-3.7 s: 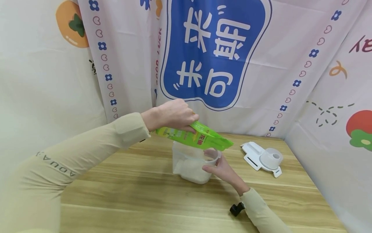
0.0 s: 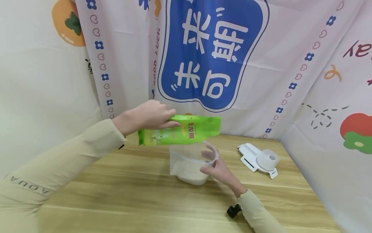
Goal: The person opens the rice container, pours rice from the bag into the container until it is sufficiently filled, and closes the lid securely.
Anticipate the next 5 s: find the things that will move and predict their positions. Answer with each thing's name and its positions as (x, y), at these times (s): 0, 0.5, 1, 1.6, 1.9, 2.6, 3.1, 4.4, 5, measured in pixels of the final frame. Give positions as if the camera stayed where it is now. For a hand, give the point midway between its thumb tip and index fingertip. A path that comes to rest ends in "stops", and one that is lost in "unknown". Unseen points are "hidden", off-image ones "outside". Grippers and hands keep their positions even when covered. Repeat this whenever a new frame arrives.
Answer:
green rice bag: (179, 130) (169, 127) (163, 127) (153, 129) (146, 134) (139, 149) (135, 153) (134, 157) (130, 155)
left hand: (169, 124) (156, 121) (147, 123) (137, 127) (131, 131) (126, 144) (121, 149) (138, 146) (163, 149)

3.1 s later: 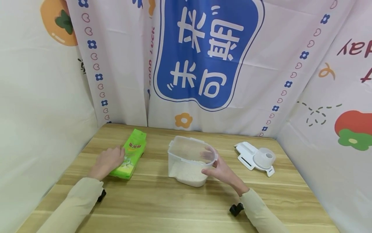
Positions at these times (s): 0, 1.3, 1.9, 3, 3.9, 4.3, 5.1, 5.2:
left hand: (117, 150) (134, 147) (159, 150) (172, 152) stops
right hand: (198, 158) (200, 157) (204, 158) (222, 148) (241, 142) (244, 146) (252, 149) (252, 150)

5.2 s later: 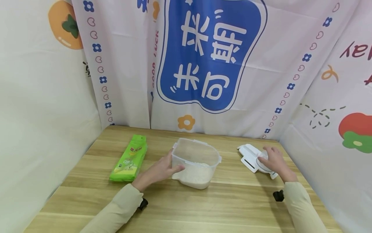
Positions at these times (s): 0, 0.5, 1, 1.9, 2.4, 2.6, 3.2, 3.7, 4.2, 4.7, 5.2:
clear plastic rice container: (196, 164) (196, 164) (196, 164) (196, 164) (196, 164) (196, 164) (196, 164) (195, 165) (195, 169) (196, 174) (196, 175)
white lid with measuring cup: (255, 160) (255, 160) (254, 158) (249, 157) (245, 150) (243, 148) (236, 146) (222, 146) (210, 149) (202, 152) (197, 153)
right hand: (255, 152) (256, 154) (256, 151) (253, 147) (251, 140) (250, 137) (245, 135) (234, 135) (223, 137) (215, 140) (210, 143)

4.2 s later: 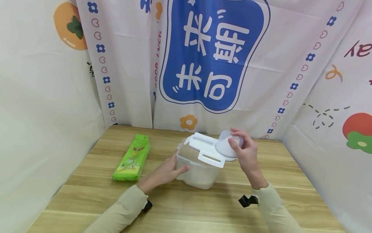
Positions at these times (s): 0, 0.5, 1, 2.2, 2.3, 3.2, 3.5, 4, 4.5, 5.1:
clear plastic rice container: (198, 168) (199, 174) stops
white lid with measuring cup: (213, 148) (205, 151) stops
right hand: (225, 137) (218, 140) (212, 143) (212, 145) (213, 145) (215, 154) (215, 157) (215, 161) (208, 163) (206, 162)

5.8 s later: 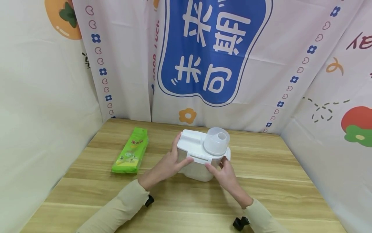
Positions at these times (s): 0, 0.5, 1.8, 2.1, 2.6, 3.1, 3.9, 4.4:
right hand: (204, 156) (203, 156) (216, 148) (215, 148) (214, 151) (213, 149) (211, 148) (210, 150)

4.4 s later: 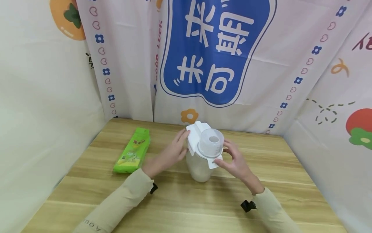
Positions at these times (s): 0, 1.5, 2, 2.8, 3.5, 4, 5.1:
clear plastic rice container: (199, 168) (198, 170) (198, 171) (198, 171) (198, 171) (198, 171) (198, 182)
white lid with measuring cup: (205, 142) (203, 143) (203, 143) (203, 143) (203, 143) (203, 143) (205, 154)
left hand: (184, 139) (197, 153) (194, 153) (196, 152) (196, 152) (195, 152) (192, 163)
right hand: (211, 150) (208, 157) (207, 157) (207, 157) (207, 156) (209, 152) (209, 143)

